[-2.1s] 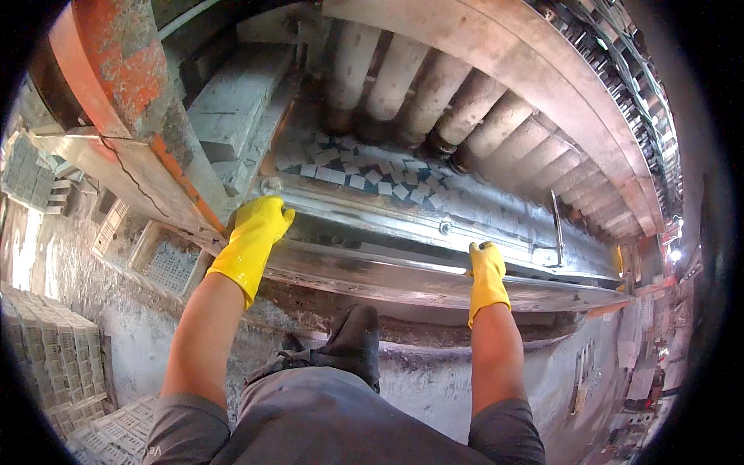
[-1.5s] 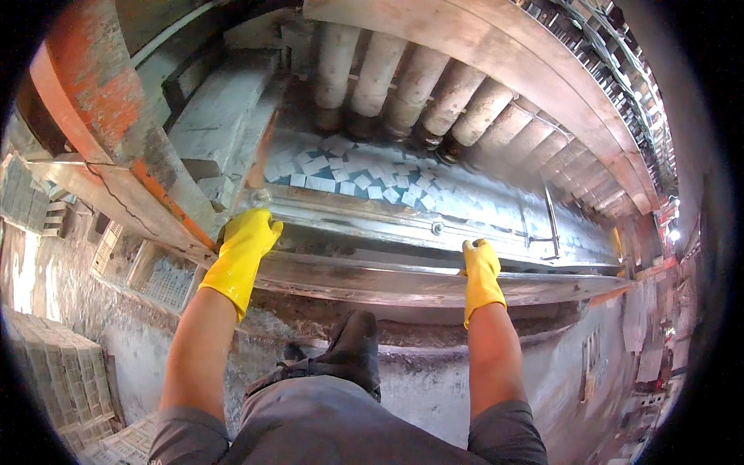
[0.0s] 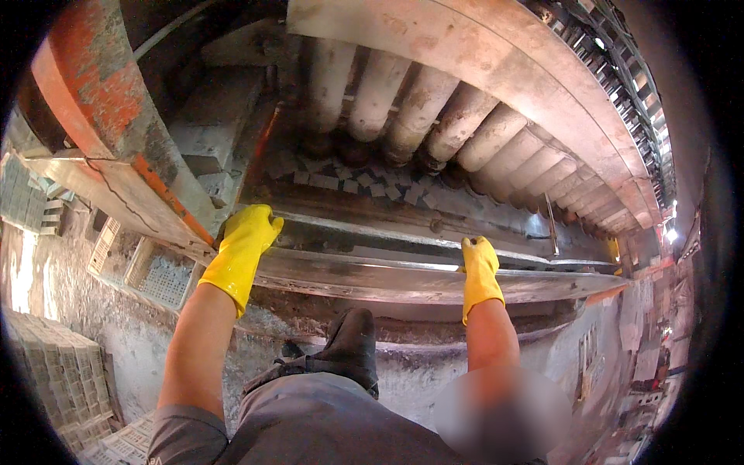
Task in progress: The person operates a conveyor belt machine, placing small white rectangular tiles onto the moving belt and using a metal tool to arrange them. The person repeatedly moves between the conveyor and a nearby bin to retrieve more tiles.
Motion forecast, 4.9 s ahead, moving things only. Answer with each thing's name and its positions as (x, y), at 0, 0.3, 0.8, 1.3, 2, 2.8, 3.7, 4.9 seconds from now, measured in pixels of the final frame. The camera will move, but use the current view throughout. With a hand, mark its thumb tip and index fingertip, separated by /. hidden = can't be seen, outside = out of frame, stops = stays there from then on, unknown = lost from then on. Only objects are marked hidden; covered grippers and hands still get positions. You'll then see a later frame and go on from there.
left hand: (280, 220)/(265, 214) (280, 217)/(266, 210) (281, 210)/(267, 205) (285, 201)/(272, 197) (284, 214)/(269, 210) (290, 203)/(283, 190) (297, 206)/(292, 177) (313, 239)/(304, 223)
right hand: (467, 239)/(475, 242) (467, 237)/(474, 239) (463, 228)/(471, 233) (465, 218)/(473, 222) (466, 229)/(475, 233) (473, 239)/(477, 244) stops

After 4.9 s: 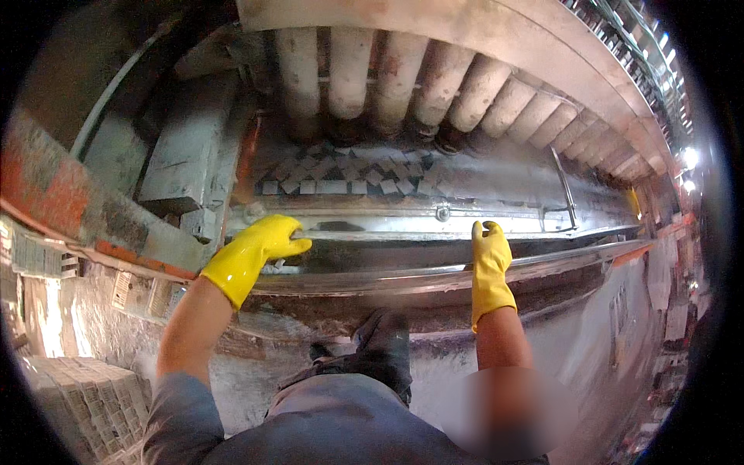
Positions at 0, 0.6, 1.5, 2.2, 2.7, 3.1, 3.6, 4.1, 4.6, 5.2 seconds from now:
left hand: (307, 247)/(298, 232) (283, 248)/(266, 248) (273, 223)/(262, 222) (274, 218)/(266, 215) (273, 223)/(269, 220) (279, 231)/(265, 228) (281, 230)/(266, 228) (277, 245)/(263, 240) (282, 251)/(268, 248) (276, 252)/(261, 248)
right hand: (479, 221)/(488, 224) (475, 215)/(485, 217) (471, 200)/(481, 201) (467, 190)/(478, 190) (470, 202)/(480, 204) (464, 210)/(475, 214) (459, 213)/(474, 213) (464, 230)/(477, 231) (480, 241)/(491, 242) (477, 234)/(487, 232)

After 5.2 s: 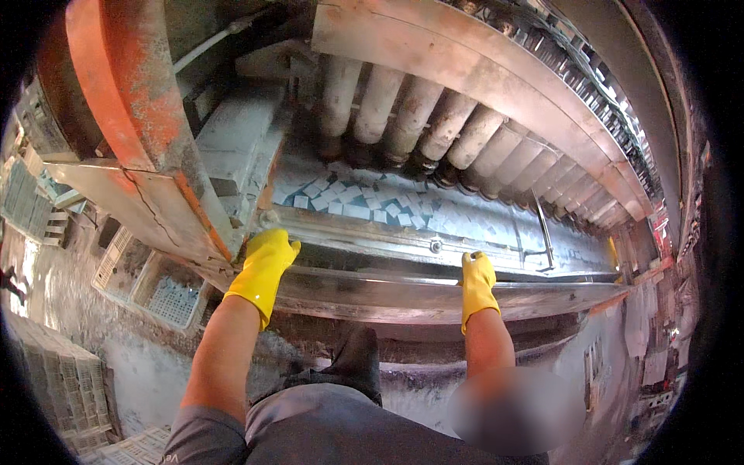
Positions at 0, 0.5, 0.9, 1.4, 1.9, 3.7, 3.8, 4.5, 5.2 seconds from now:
left hand: (297, 244)/(281, 240) (296, 236)/(281, 235) (301, 230)/(285, 227) (305, 226)/(288, 220) (306, 217)/(289, 215) (297, 229)/(282, 228) (292, 227)/(278, 227) (278, 218)/(270, 215) (282, 222)/(273, 219)
right hand: (467, 254)/(475, 254) (466, 245)/(474, 249) (469, 239)/(475, 242) (468, 235)/(474, 239) (467, 227)/(474, 233) (456, 236)/(462, 241) stops

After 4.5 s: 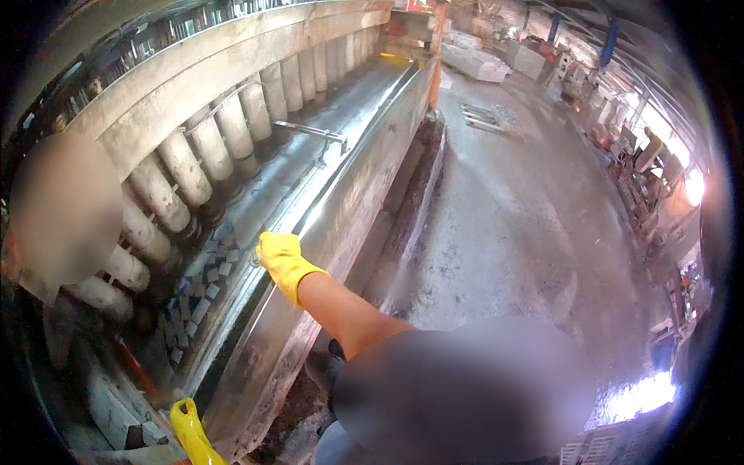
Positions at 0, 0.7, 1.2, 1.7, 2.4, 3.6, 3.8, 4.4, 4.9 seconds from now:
left hand: (188, 401)/(184, 404) (192, 400)/(188, 404) (195, 400)/(191, 404) (199, 398)/(194, 403) (195, 382)/(195, 386) (199, 373)/(195, 374) (202, 378)/(206, 383) (194, 392)/(193, 396) (223, 354)/(218, 367)
right hand: (258, 250)/(262, 248) (258, 249)/(267, 243) (262, 249)/(273, 237) (266, 243)/(276, 231) (268, 227)/(279, 217) (248, 282)/(245, 269) (273, 338)/(261, 326) (462, 365)/(457, 361) (457, 307)/(458, 310)

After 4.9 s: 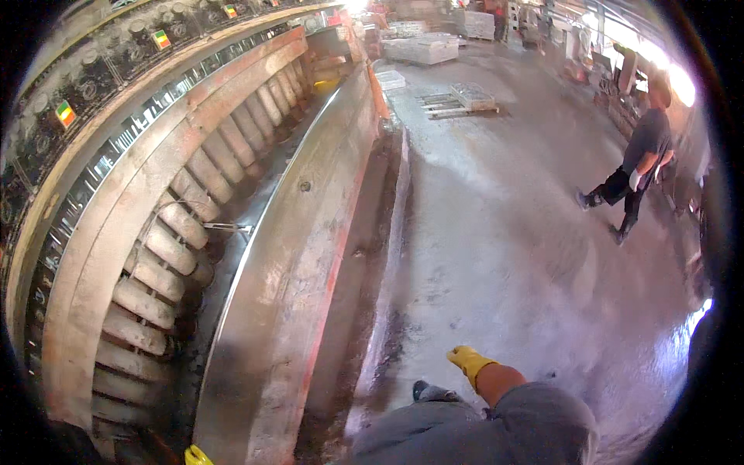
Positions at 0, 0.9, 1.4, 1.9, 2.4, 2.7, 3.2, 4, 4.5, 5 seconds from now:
left hand: (200, 443)/(201, 451) (279, 226)/(262, 220) (299, 196)/(284, 182) (292, 202)/(269, 197) (313, 164)/(293, 152) (334, 130)/(319, 119) (338, 108)/(329, 105) (336, 96)/(330, 92) (368, 89)/(361, 88) (390, 93)/(385, 96)
right hand: (446, 355)/(453, 355) (495, 276)/(498, 281) (495, 261)/(501, 266) (479, 183)/(482, 189) (447, 159)/(449, 163) (441, 135)/(444, 139) (453, 132)/(455, 139) (453, 110)/(456, 117) (440, 96)/(443, 100) (421, 86)/(424, 90)

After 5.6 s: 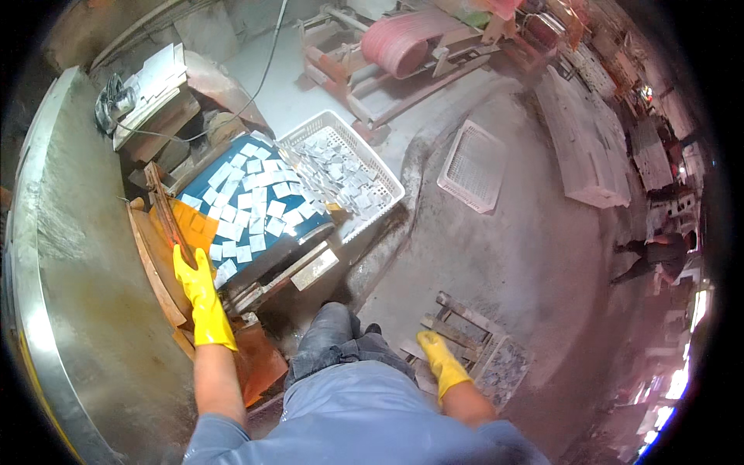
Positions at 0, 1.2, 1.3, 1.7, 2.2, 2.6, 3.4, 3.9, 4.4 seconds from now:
dark metal hand tool with long bar and handle: (113, 105) (113, 105) (125, 107) (192, 121) (312, 158) (378, 257) (369, 236) (330, 192) (366, 194)
left hand: (199, 251)/(178, 245) (204, 251)/(182, 251) (205, 252)/(182, 253) (200, 248)/(179, 250) (187, 249)/(175, 251) (181, 251)/(171, 251) (182, 248)/(172, 248) (180, 253)/(170, 253) (187, 252)/(173, 256)
right hand: (417, 336)/(417, 335) (154, 85)/(148, 94) (145, 87)/(140, 82) (119, 72)/(116, 93) (336, 144)/(329, 162) (388, 242)/(393, 263) (369, 225)/(385, 237) (331, 178)/(339, 192) (392, 173)/(384, 195)

